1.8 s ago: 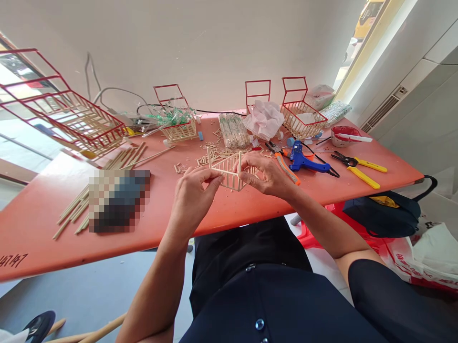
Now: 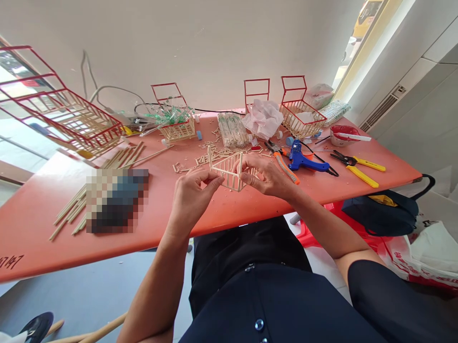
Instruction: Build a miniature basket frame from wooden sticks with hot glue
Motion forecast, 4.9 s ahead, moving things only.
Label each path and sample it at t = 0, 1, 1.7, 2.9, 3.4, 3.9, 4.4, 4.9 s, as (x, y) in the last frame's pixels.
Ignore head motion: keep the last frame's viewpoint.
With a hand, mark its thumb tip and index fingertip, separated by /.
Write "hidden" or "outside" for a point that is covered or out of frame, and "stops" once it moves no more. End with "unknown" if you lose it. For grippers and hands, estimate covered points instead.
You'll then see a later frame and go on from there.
small unpainted wooden basket frame: (231, 171) (235, 169) (237, 162) (233, 164) (226, 169) stops
left hand: (221, 177)/(220, 185) (220, 167)/(217, 161) (227, 166)/(222, 166) (235, 173)/(230, 173) (237, 202)/(234, 191) (243, 187)/(234, 190) stops
right hand: (236, 178)/(241, 178) (250, 163)/(254, 168) (263, 144)/(260, 148) (238, 169)/(242, 174) (241, 172)/(241, 175) (241, 174)/(241, 178) stops

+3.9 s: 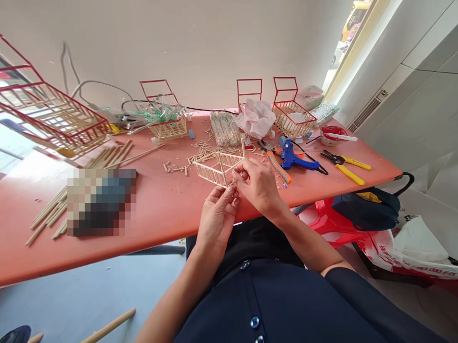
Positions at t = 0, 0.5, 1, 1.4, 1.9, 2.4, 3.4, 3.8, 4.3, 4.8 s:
left hand: (236, 186)/(227, 188) (237, 186)/(227, 190) (236, 187)/(227, 190) (236, 187)/(228, 189) (215, 190)/(211, 190) (205, 184)/(201, 187) (207, 181)/(211, 184) (208, 182)/(210, 182) (208, 181)/(211, 182) (215, 182)/(218, 183)
right hand: (234, 172)/(234, 176) (234, 175)/(235, 180) (236, 175)/(235, 179) (232, 175)/(234, 180) (246, 160)/(245, 152) (218, 173)/(224, 175) (217, 179)/(225, 184) stops

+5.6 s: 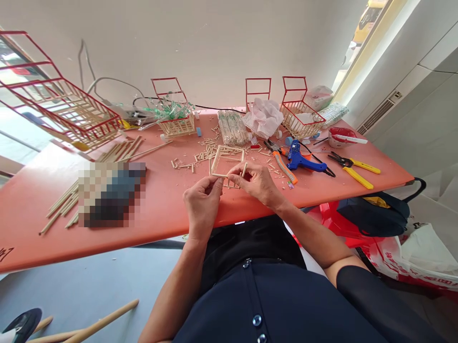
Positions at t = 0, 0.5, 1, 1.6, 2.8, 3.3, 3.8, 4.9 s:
left hand: (221, 179)/(225, 183) (222, 178)/(225, 184) (215, 179)/(218, 179) (202, 176)/(203, 169) (187, 149)/(198, 148) (169, 158)/(165, 162) (164, 158)/(164, 155) (213, 179)/(213, 183)
right hand: (223, 175)/(230, 181) (224, 175)/(231, 182) (226, 172)/(231, 177) (238, 171)/(239, 171) (264, 146)/(253, 155) (264, 146)/(253, 155) (260, 149)/(252, 155) (236, 171)/(244, 174)

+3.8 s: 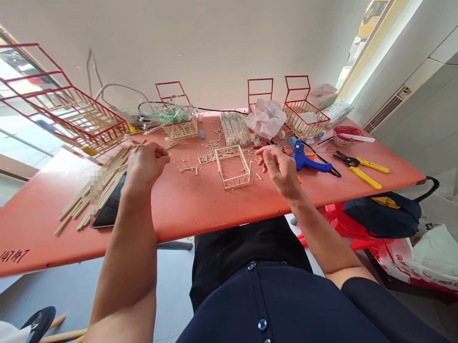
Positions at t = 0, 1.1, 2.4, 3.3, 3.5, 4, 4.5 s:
blue hot glue gun: (308, 159) (308, 159) (308, 159) (308, 159) (308, 159) (305, 158) (335, 131)
short wooden stick: hidden (211, 183) (215, 180) (199, 175) (193, 172) (195, 172) (196, 169)
left hand: (168, 161)/(168, 158) (216, 182)/(217, 185) (216, 181)/(216, 186) (196, 172)/(194, 173) (191, 168)/(189, 168) (193, 169)/(190, 169) (196, 169)/(194, 168)
right hand: (262, 151)/(255, 157) (239, 173)/(247, 176) (235, 180)/(246, 183) (256, 167)/(255, 160) (287, 162)/(287, 160) (310, 166)/(309, 151) (321, 145)/(319, 137)

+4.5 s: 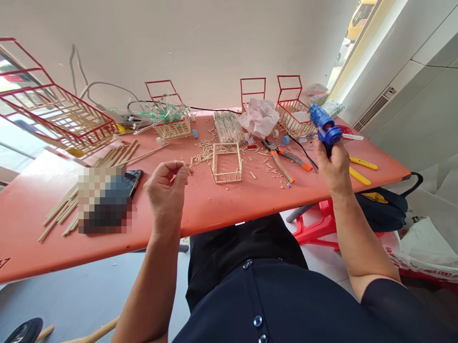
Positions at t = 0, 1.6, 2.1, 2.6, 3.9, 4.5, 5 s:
blue hot glue gun: (326, 130) (262, 170) hidden hidden (259, 173) (298, 155) (314, 141)
short wooden stick: (190, 169) (217, 171) (209, 168) (202, 168) (209, 173) (199, 175) (196, 180)
left hand: (189, 169)/(187, 168) (219, 172)/(219, 174) (212, 170)/(208, 169) (206, 162)/(200, 173) (212, 161)/(206, 177) (199, 175)/(197, 181) (200, 182)/(194, 185)
right hand: (313, 143)/(312, 136) (262, 180)/(274, 191) unknown

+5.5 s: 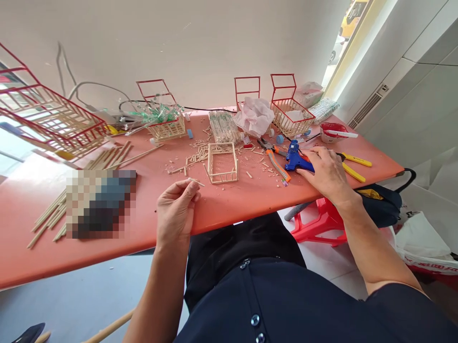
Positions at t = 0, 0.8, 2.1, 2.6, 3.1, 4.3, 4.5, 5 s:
small unpainted wooden basket frame: (223, 163) (223, 163) (210, 165) stops
short wooden stick: (198, 183) (199, 185) (197, 173) (200, 175) (199, 173) hidden hidden hidden
left hand: (200, 182)/(193, 184) (202, 182)/(195, 184) (198, 174)/(197, 176) (200, 175)/(200, 183) (199, 173)/(197, 184) (194, 172)/(195, 183) stops
right hand: (299, 165)/(300, 152) (244, 168)/(230, 164) (228, 162)/(227, 165) (227, 164)/(228, 167) (227, 165)/(229, 168) (225, 168)/(233, 172) stops

